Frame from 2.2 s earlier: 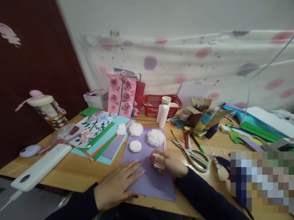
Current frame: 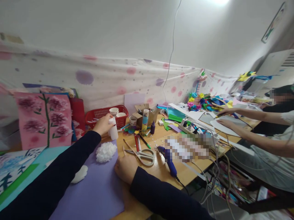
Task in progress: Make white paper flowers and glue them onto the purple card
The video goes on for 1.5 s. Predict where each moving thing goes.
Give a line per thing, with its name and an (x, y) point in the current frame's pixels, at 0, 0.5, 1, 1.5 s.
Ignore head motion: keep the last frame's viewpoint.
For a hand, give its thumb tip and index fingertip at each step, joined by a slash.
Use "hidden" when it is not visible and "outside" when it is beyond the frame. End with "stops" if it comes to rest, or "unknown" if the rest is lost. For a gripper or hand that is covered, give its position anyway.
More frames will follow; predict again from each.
white tissue paper roll: (113, 129) (119, 127) (120, 127) (117, 129)
left hand: (114, 124)/(113, 118) (119, 122)/(119, 116) (121, 122)/(121, 117) (118, 124)/(118, 118)

